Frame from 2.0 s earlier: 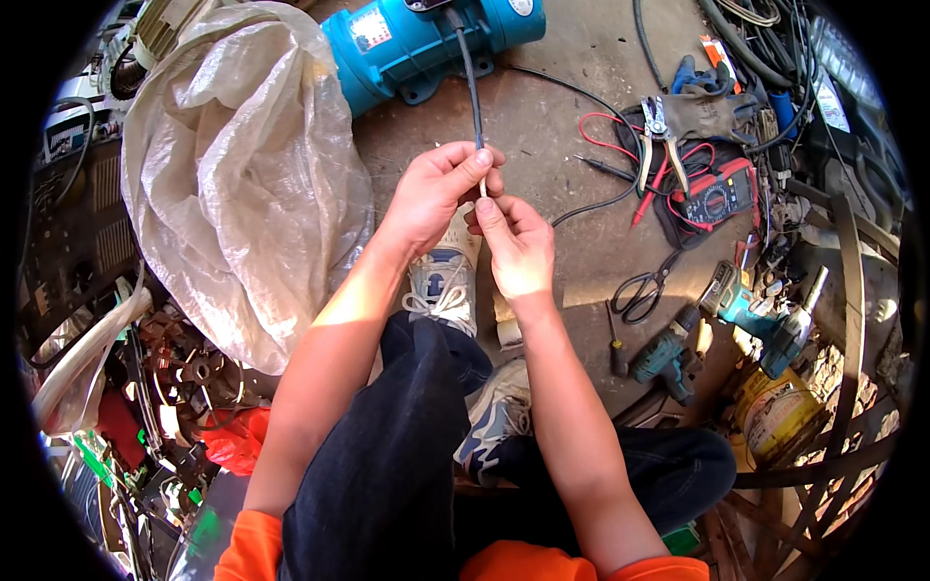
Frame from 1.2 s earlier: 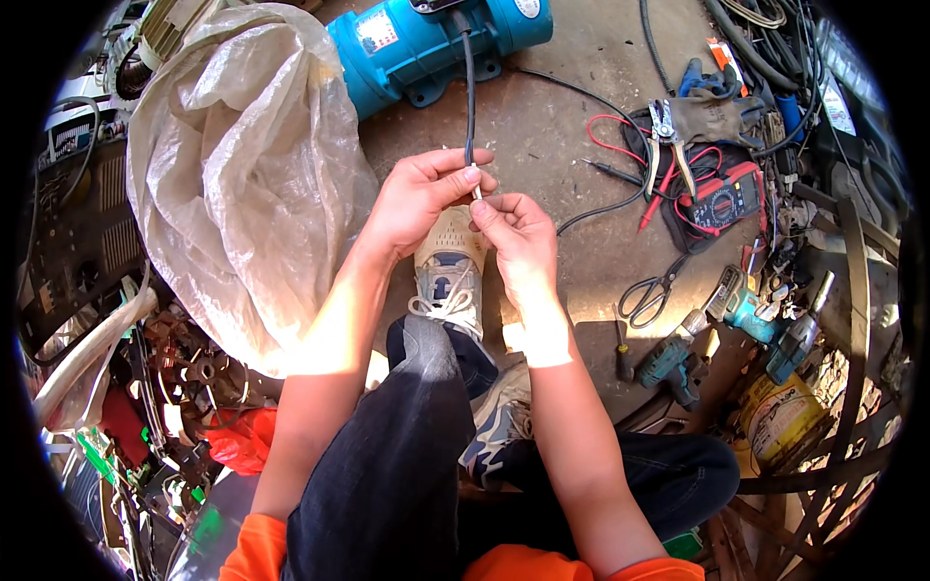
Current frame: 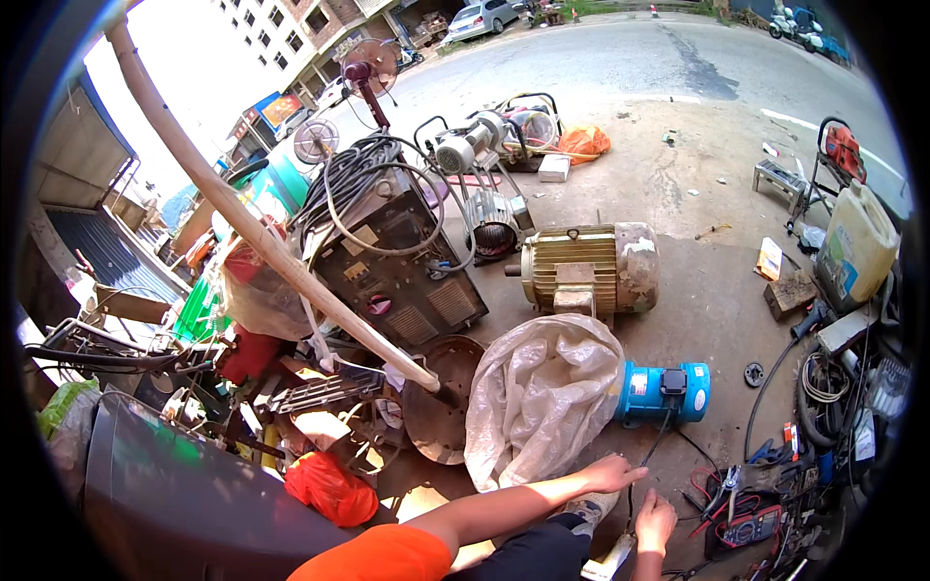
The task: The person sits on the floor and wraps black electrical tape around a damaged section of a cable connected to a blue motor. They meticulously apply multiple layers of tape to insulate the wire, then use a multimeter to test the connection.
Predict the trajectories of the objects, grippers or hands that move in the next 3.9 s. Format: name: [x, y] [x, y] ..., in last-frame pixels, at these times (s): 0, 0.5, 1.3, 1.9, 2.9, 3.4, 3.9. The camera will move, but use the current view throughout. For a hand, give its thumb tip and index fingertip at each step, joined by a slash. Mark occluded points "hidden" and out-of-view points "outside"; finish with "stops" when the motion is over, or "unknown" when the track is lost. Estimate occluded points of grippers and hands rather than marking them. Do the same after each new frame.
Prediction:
left hand: [636, 472]/[627, 471] outside/[803, 540] outside/[790, 564] outside/[717, 574] [683, 551]/[689, 530] [666, 528]/[672, 508] outside
right hand: [651, 492]/[652, 496] [694, 555]/[693, 540] unknown

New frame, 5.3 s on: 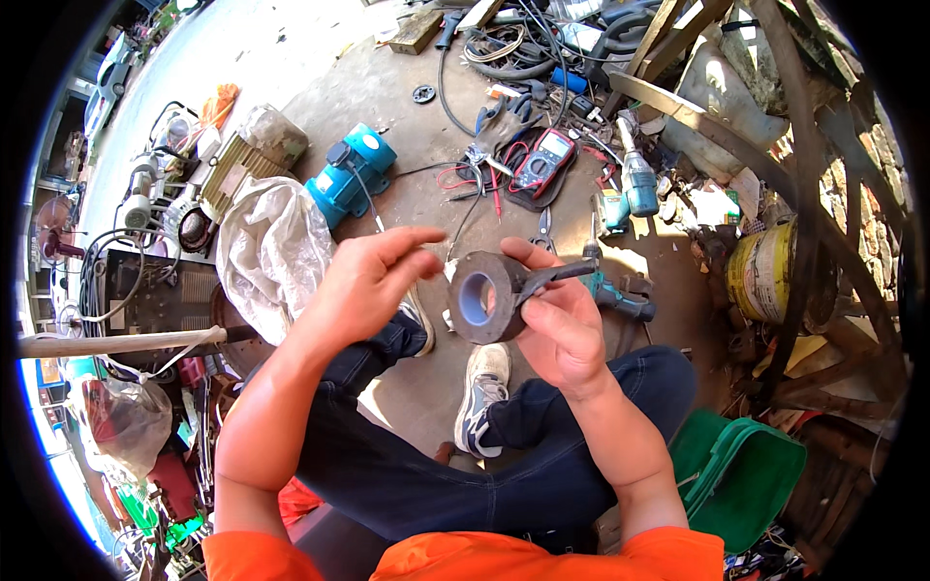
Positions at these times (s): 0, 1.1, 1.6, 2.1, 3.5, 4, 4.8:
roll of black electrical tape: [485, 298] [464, 347] [471, 298] [469, 296] [490, 299] [489, 290] [486, 292]
left hand: [431, 270]/[434, 230] [472, 289]/[487, 306] [487, 284]/[492, 263] [459, 268]/[468, 256] [505, 330]/[504, 242] [498, 330]/[500, 242] [497, 332]/[500, 244]
right hand: [536, 303]/[505, 243] [527, 307]/[515, 302] [511, 341]/[510, 331] [491, 361]/[520, 301] [532, 287]/[539, 276] [522, 278]/[520, 259] [520, 281]/[521, 259]

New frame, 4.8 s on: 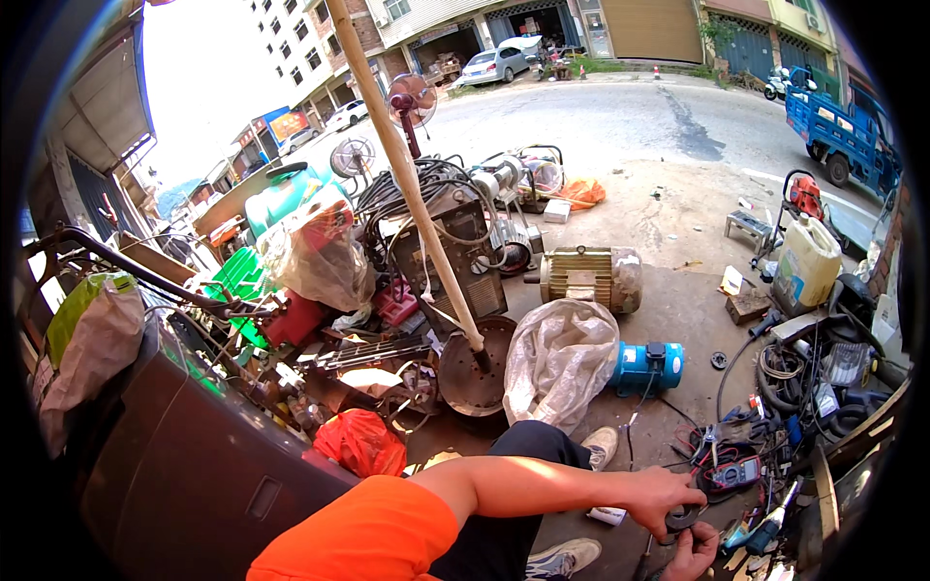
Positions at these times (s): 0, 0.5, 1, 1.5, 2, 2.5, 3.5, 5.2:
left hand: [652, 538]/[700, 499] [652, 534]/[699, 497] [656, 533]/[705, 498] [652, 536]/[703, 506] [655, 533]/[705, 497] [659, 538]/[696, 495] [656, 525]/[705, 498] [661, 529]/[663, 497]

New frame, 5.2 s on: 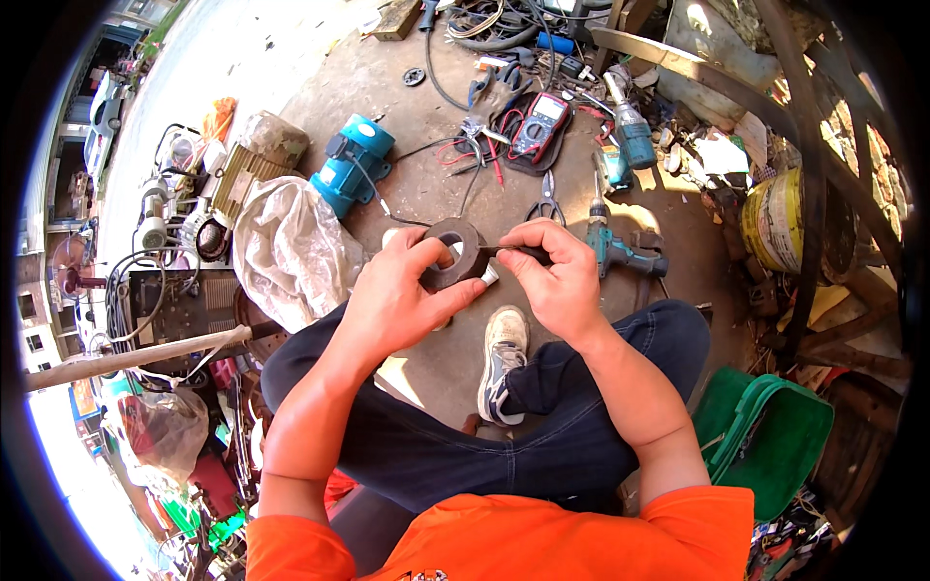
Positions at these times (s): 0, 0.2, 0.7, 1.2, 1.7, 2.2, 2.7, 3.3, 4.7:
roll of black electrical tape: [453, 254] [446, 256] [454, 264] [479, 261] [472, 266] [457, 262] [415, 234] [440, 269] [408, 208]
left hand: [478, 291]/[442, 259] [474, 282]/[434, 264] [477, 310]/[447, 277] [493, 313]/[484, 285] [458, 271]/[466, 284] [443, 245]/[454, 261] [390, 201]/[407, 214] [415, 250]/[440, 271] [396, 232]/[402, 230]
right hand: [507, 254]/[507, 244] [509, 253]/[509, 243] [518, 257]/[523, 235] [504, 283]/[516, 267] [494, 296]/[489, 273] [482, 311]/[471, 296] [466, 359]/[446, 341] [526, 255]/[495, 216] [400, 201]/[412, 205]

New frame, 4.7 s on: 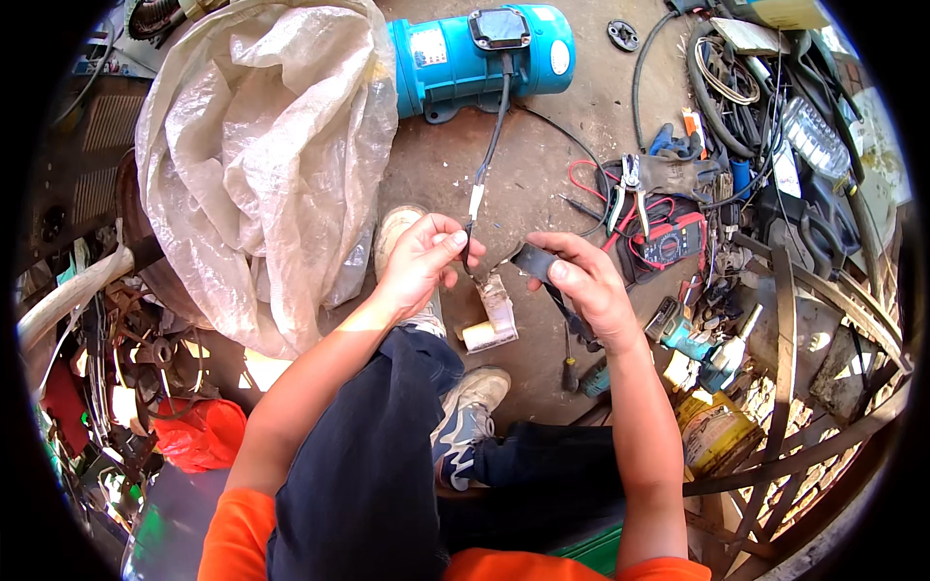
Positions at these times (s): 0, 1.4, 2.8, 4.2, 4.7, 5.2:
black motor cable with white splice: [475, 202] [496, 208] [490, 208] [496, 211] [482, 207] [485, 206]
roll of black electrical tape: [538, 264] [516, 249] [518, 266] [562, 267] [499, 222] [449, 218]
left hand: [461, 233]/[467, 230] [471, 249]/[476, 243] [460, 232]/[465, 230] [466, 237]/[481, 239] [456, 238]/[461, 237] [459, 238]/[473, 232]
right hand: [552, 267]/[531, 243] [495, 266]/[517, 227] [510, 296]/[508, 234] [547, 284]/[558, 246] [489, 240]/[492, 199] [485, 230]/[439, 195]

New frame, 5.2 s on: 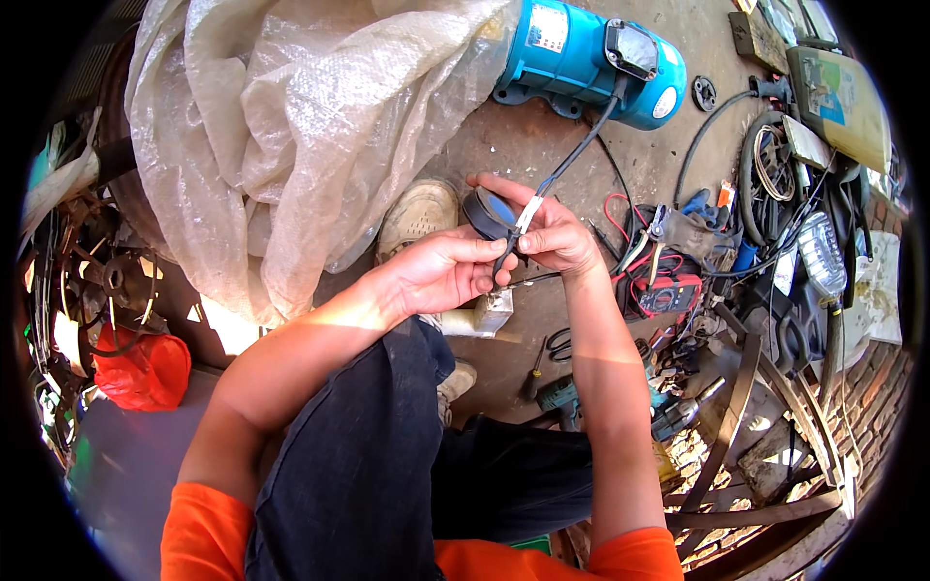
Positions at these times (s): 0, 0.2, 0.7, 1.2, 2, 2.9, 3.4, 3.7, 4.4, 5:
black motor cable with white splice: [529, 214] [527, 212] [579, 154] [577, 152] [541, 220] [530, 214] [532, 211] [528, 206] [531, 220] [525, 225]
roll of black electrical tape: [490, 214] [480, 205] [463, 178] [429, 174] [568, 319] [546, 238] [476, 175] [473, 164] [447, 176] [429, 152]
left hand: [498, 242]/[512, 240] [495, 238]/[507, 231] [501, 239]/[509, 229] [508, 246]/[512, 239] [507, 245]/[518, 246] [504, 234]/[509, 243] [501, 231]/[521, 230] [496, 229]/[514, 193] [511, 237]/[526, 203] [511, 239]/[521, 236]
right hand: [531, 245]/[482, 182] [519, 222]/[503, 170] [468, 214]/[485, 190] [446, 210]/[447, 169] [563, 345]/[575, 304] [525, 250]/[539, 233] [510, 217]/[489, 191] [545, 202]/[531, 189] [463, 200]/[484, 185] [440, 170]/[478, 166]

